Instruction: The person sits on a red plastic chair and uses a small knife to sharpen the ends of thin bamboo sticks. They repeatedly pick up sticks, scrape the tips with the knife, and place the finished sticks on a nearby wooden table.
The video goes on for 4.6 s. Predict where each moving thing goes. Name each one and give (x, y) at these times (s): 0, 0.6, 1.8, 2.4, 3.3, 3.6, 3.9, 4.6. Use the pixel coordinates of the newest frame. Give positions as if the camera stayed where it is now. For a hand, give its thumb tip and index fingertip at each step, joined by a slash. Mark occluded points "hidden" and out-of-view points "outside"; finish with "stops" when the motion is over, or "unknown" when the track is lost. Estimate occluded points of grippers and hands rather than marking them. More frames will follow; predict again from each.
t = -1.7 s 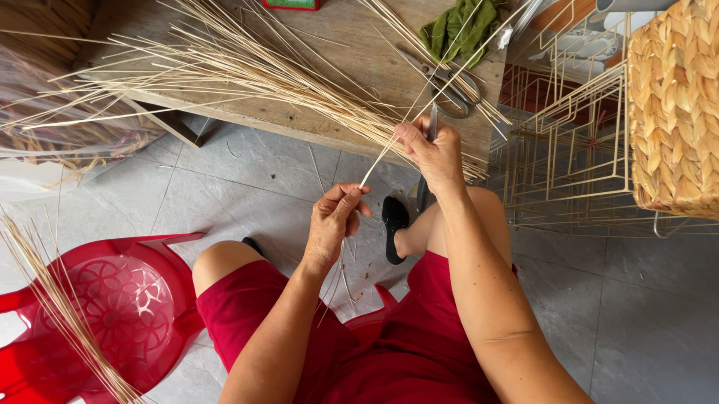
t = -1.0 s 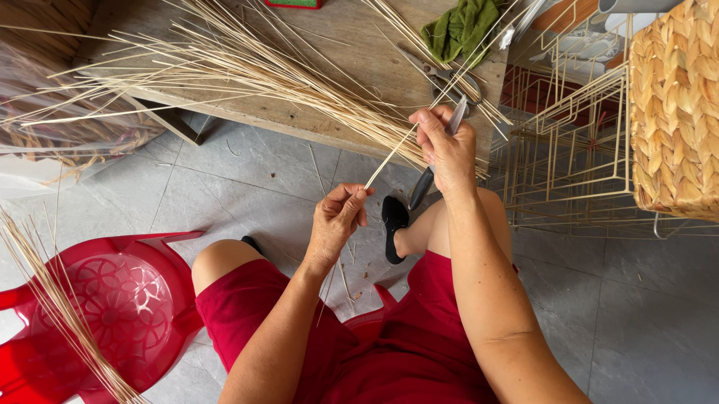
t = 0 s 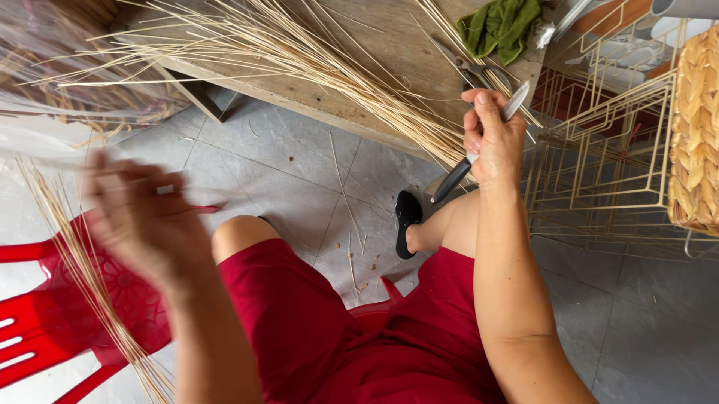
small black-handled knife: (481, 144) (482, 141) (439, 98) (471, 57) (417, 168) (427, 166) (455, 150) (402, 172)
thin bamboo stick: (135, 193) (41, 307) hidden hidden hidden hidden hidden hidden
thin bamboo stick: hidden hidden hidden hidden (357, 148) (362, 155) (294, 126) (336, 125)
left hand: (125, 181)/(103, 161) (55, 321)/(57, 310) (252, 177)/(250, 159) (296, 154)/(301, 145) (265, 151)/(263, 128) (297, 161)/(294, 151) (275, 160)/(274, 155) (320, 157)/(327, 154)
right hand: (482, 94)/(470, 99) (478, 91)/(468, 97) (400, 78)/(404, 79) (457, 20)/(458, 23) (371, 164)/(371, 159) (375, 154)/(378, 150) (435, 108)/(423, 110) (370, 160)/(362, 155)

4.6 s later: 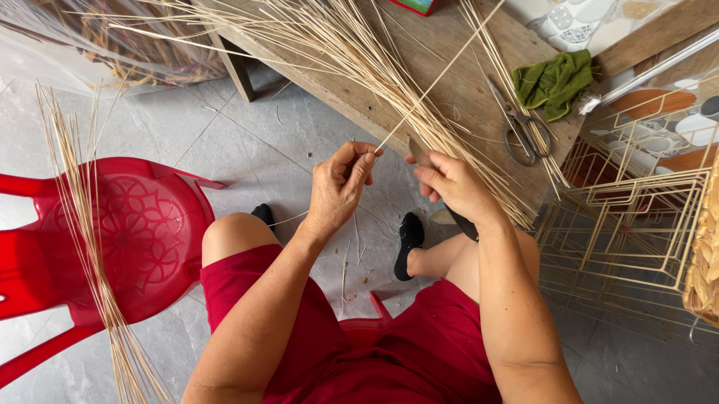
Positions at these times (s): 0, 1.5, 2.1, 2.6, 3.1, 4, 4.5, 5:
small black-handled knife: (442, 189) (432, 203) (469, 184) (517, 177) (548, 172) (447, 199) (428, 207) (427, 206)
thin bamboo stick: (395, 129) (420, 155) (427, 160) (415, 172) (367, 177) (439, 144) (445, 145) (437, 147)
left hand: (373, 156)/(377, 155) (379, 185)/(384, 186) (375, 191)/(379, 191) (366, 192)/(372, 193) (342, 185)/(346, 186) (371, 178)/(376, 179) (378, 181)/(380, 179) (380, 185)/(383, 184)
right hand: (415, 171)/(405, 164) (417, 183)/(409, 160) (461, 156)/(451, 141) (524, 140)/(516, 122) (573, 131)/(567, 115) (431, 177)/(419, 149) (408, 188)/(397, 162) (410, 184)/(400, 166)

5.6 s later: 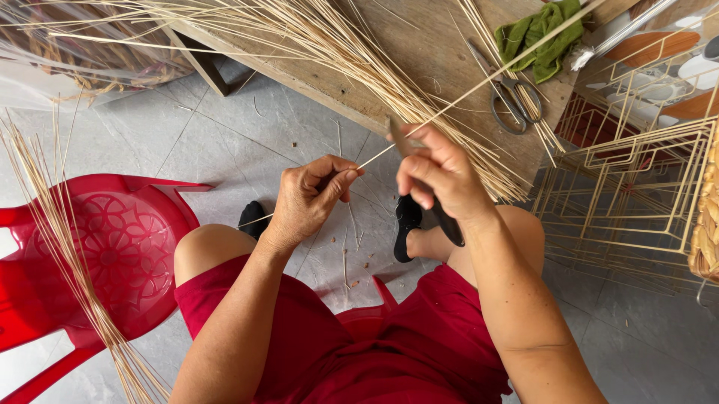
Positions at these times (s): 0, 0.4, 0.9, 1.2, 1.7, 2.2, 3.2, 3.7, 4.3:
small black-handled knife: (426, 182) (433, 176) (480, 156) (526, 138) (488, 151) (435, 179) (425, 178) (456, 163) (496, 147)
thin bamboo stick: (425, 123) (421, 130) (406, 143) (391, 145) (397, 106) (394, 108) (412, 125) (412, 134) (401, 143)
left hand: (356, 174)/(359, 174) (354, 176)/(358, 176) (343, 176)/(347, 176) (336, 173)/(339, 173) (336, 160)/(341, 158) (347, 153)/(354, 153) (362, 170)/(367, 172) (357, 171)/(360, 174) (352, 172)/(355, 175)
right hand: (406, 157)/(393, 140) (417, 148)/(404, 139) (479, 120)/(464, 109) (541, 95)/(530, 78) (489, 110)/(483, 72) (416, 151)/(401, 116) (407, 158)/(393, 137) (444, 132)/(433, 111) (497, 110)/(487, 84)

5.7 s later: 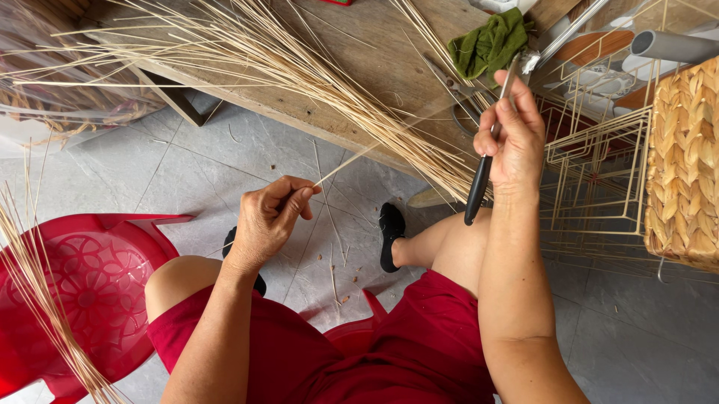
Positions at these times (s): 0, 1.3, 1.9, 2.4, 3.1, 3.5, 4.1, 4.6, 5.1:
small black-handled knife: (492, 139) (390, 191) (437, 163) (379, 199) (398, 181) (405, 180) (393, 189) (427, 169) (400, 191)
thin bamboo stick: (348, 162) (380, 128) (387, 131) (381, 138) (380, 141) (378, 144) (379, 147) (391, 142) (437, 137)
left hand: (310, 190)/(315, 192) (320, 183)/(322, 179) (313, 183)/(316, 178) (328, 183)/(327, 182) (326, 188)/(327, 188) (320, 189)/(322, 189) (325, 197)/(326, 194) (311, 197)/(313, 196) (318, 191)/(324, 191)
right hand: (509, 99)/(502, 76) (365, 174)/(348, 148) (427, 136)/(416, 101) (358, 183)/(343, 160) (381, 156)/(366, 145) (388, 154)/(376, 138) (374, 164)/(358, 157) (420, 137)/(404, 128) (379, 176)/(361, 143)

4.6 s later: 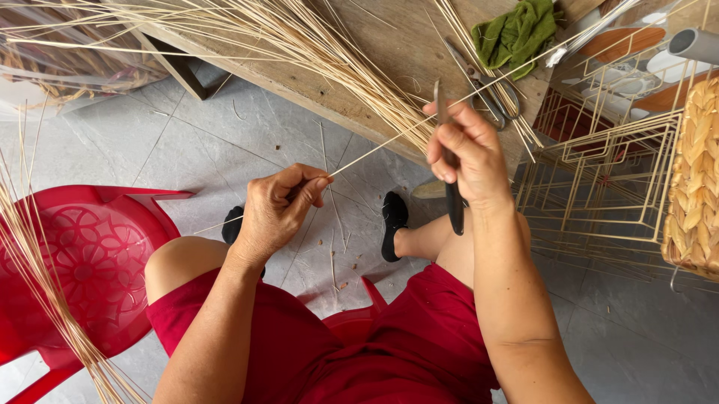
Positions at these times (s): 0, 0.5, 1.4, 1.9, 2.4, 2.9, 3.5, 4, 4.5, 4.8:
small black-handled knife: (448, 159) (419, 181) (403, 183) (423, 168) (492, 141) (532, 138) (421, 176) (379, 200) (424, 169) (458, 162)
thin bamboo stick: (413, 128) (461, 126) (397, 123) (397, 128) (392, 135) (370, 113) (242, 122) (206, 132) (339, 121) (367, 127)
left hand: (325, 181)/(326, 181) (332, 175)/(338, 176) (334, 173)/(338, 176) (331, 177)/(335, 179) (319, 177)/(323, 178) (307, 165)/(312, 166) (247, 127)/(243, 123) (247, 134)/(248, 133) (343, 187)/(348, 179) (301, 151)/(297, 127)
right hand: (444, 125)/(427, 114) (398, 163)/(380, 127) (384, 163)/(370, 137) (409, 141)/(394, 122) (500, 101)/(491, 75) (569, 92)/(581, 62) (405, 143)/(388, 130) (352, 179)/(332, 147) (413, 135)/(401, 101) (450, 131)/(437, 96)

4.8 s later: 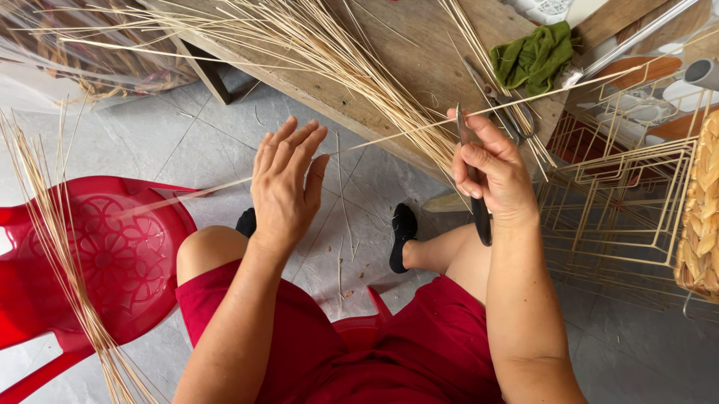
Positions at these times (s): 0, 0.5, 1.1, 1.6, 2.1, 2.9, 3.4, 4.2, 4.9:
small black-handled knife: (473, 176) (417, 195) (475, 168) (504, 161) (515, 160) (496, 165) (527, 159) (494, 168) (499, 164)
thin bamboo stick: (388, 138) (411, 145) (395, 152) (376, 164) (374, 166) (325, 190) (332, 179) (326, 183) (322, 177)
left hand: (325, 157)/(323, 134) (351, 178)/(355, 173) (334, 181)/(337, 176) (330, 185)/(333, 180) (322, 186)/(326, 181) (353, 191)/(354, 176) (343, 182)/(347, 178) (342, 183)/(344, 172) (337, 177)/(337, 169)
right hand: (467, 146)/(455, 113) (400, 171)/(390, 143) (473, 134)/(462, 112) (510, 125)/(500, 103) (526, 122)/(517, 103) (503, 130)/(492, 114) (541, 120)/(533, 101) (496, 139)/(486, 101) (505, 135)/(507, 94)

